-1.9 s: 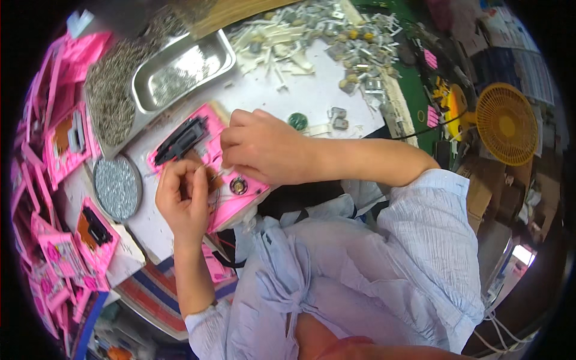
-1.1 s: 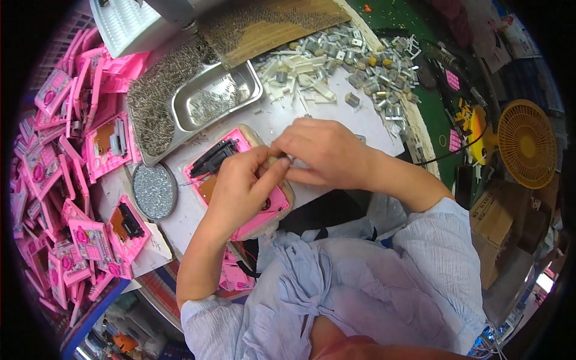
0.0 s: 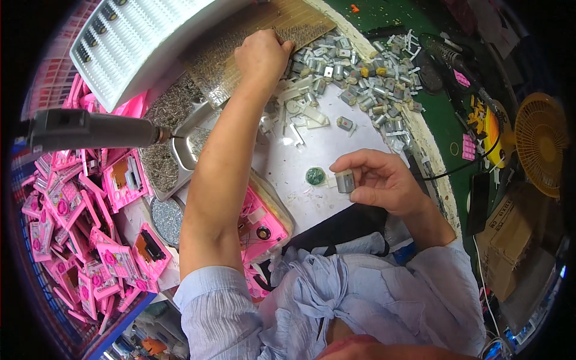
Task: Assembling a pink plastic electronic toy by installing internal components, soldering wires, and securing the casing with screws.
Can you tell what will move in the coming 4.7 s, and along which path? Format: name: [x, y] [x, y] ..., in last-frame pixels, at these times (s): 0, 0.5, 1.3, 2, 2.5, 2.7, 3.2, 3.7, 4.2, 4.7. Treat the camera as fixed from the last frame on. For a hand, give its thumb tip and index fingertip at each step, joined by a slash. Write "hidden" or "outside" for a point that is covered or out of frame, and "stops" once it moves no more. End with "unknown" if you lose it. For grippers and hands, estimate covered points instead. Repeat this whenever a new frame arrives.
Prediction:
small silver DC motor: [345, 182] [361, 175] [326, 168] [279, 230] [277, 236] [281, 238] [268, 246] [266, 229] [256, 196] [253, 191]
left hand: [291, 45]/[278, 47] [283, 46]/[273, 46] [296, 64]/[289, 55] [282, 243]/[268, 233] [273, 243]/[262, 241] [273, 248]/[263, 249] [268, 247]/[257, 248] [260, 242]/[245, 238] [258, 233]/[253, 228] [228, 221]/[217, 217]
right hand: [349, 200]/[330, 168] [361, 192]/[346, 158] [334, 172]/[319, 157] [286, 244]/[267, 219] [283, 241]/[267, 218] [289, 246]/[277, 230] [282, 249]/[263, 250] [281, 228]/[264, 227] [266, 200]/[253, 190] [261, 193]/[253, 184]

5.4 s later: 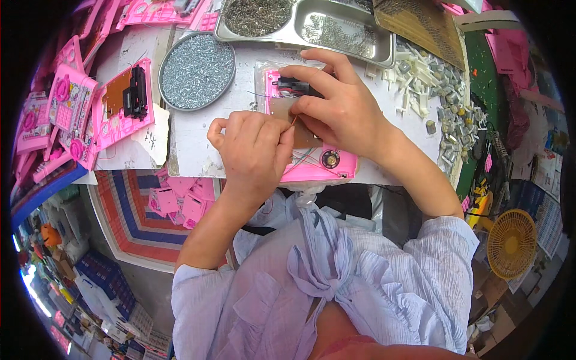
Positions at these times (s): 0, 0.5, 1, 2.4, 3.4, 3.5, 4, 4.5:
left hand: [288, 131]/[284, 128] [272, 125]/[268, 123] [273, 124]/[268, 122] [302, 106]/[301, 98] [308, 112]/[313, 104] [313, 110]/[318, 101] [327, 117]/[326, 109] [334, 124]/[333, 120]
right hand: [310, 116]/[301, 106] [278, 97]/[279, 88] [291, 113]/[289, 105] [328, 111]/[334, 102] [326, 116]/[332, 109] [330, 115]/[335, 106] [382, 131]/[388, 128] [504, 170]/[502, 165]

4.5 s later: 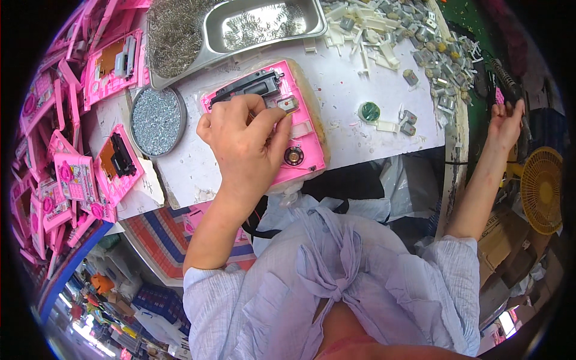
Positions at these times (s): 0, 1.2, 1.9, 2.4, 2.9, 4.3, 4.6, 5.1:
black-handled soldering iron: [510, 92] [375, 145] [385, 142] [390, 138] [379, 134] [372, 137] [377, 136] [379, 129]
left hand: [286, 120]/[281, 117] [285, 118]/[280, 112] [286, 117]/[279, 112] [281, 119]/[279, 110] [279, 112]/[282, 101] [277, 111]/[282, 105] [271, 121]/[273, 96] [244, 138]/[241, 120]
right hand: [518, 102]/[514, 97] [343, 149]/[355, 126] [359, 145]/[374, 121] [362, 142]/[379, 118] [349, 137]/[363, 115] [344, 135]/[357, 118] [348, 134]/[363, 114] [348, 130]/[364, 108]

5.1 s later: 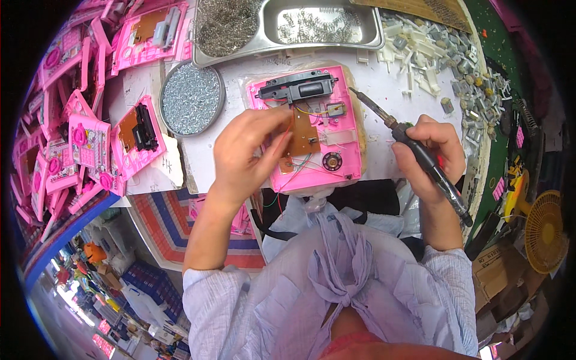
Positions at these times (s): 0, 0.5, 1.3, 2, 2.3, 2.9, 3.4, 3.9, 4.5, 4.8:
black-handled soldering iron: [419, 151] [365, 95] [345, 88] [352, 114] [399, 132] [388, 151] [378, 151] [383, 142] [384, 142] [376, 138]
left hand: [285, 133]/[289, 115] [301, 98]/[297, 88] [293, 103]/[297, 97] [304, 113]/[299, 111] [300, 111]/[296, 110] stops
right hand: [390, 147]/[410, 129] [336, 104]/[343, 60] [312, 89]/[309, 50] [331, 120]/[329, 88] [369, 132]/[384, 106] [367, 149]/[375, 133] [360, 146]/[362, 132] [364, 143]/[366, 122] [366, 141]/[366, 122] [360, 138]/[360, 121]

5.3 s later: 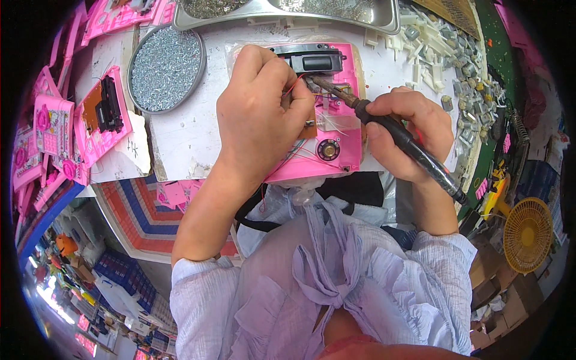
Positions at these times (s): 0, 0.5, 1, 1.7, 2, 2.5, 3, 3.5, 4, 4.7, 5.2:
black-handled soldering iron: [390, 128] [403, 139] [432, 144] [441, 164] [423, 177] [412, 175] [413, 175] [432, 174] [431, 175] [413, 175] [409, 174]
left hand: [296, 82]/[289, 86] [297, 83]/[288, 88] [296, 107]/[287, 96] [317, 127]/[324, 118] [315, 133]/[323, 127] [315, 138]/[322, 127] [313, 137]/[322, 127] [316, 140]/[329, 132] [314, 143]/[323, 133] [308, 142]/[317, 132] [317, 138]/[317, 131]
right hand: [368, 125]/[374, 107] [381, 136]/[388, 117] [415, 139]/[427, 120] [424, 160]/[430, 138] [404, 178]/[406, 163] [394, 174]/[394, 163] [395, 175]/[397, 162] [416, 178]/[419, 157] [416, 179]/[421, 158] [394, 179]/[399, 161] [391, 177]/[394, 159]

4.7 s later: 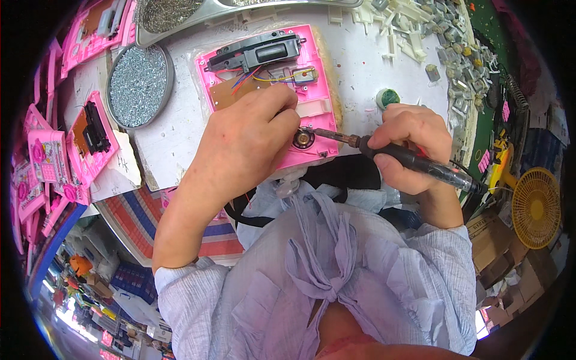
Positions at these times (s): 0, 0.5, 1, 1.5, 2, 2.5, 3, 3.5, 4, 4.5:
black-handled soldering iron: [398, 154] [393, 152] [407, 154] [411, 155] [412, 153] [412, 151] [408, 155] [418, 152] stops
left hand: [283, 133]/[289, 121] [291, 128]/[289, 120] [284, 134]/[289, 122] [285, 132]/[292, 123] [292, 129]/[298, 117] [287, 137]/[293, 124] [285, 130]/[291, 117] [283, 124]/[294, 111] [281, 121]/[289, 107] [287, 128]/[298, 114]
right hand: [376, 161]/[379, 140] [373, 159]/[374, 139] [387, 157]/[387, 140] [391, 157]/[391, 139] [396, 155]/[395, 135] [395, 155]/[394, 133] [389, 158]/[388, 138] [400, 154]/[404, 131] stops

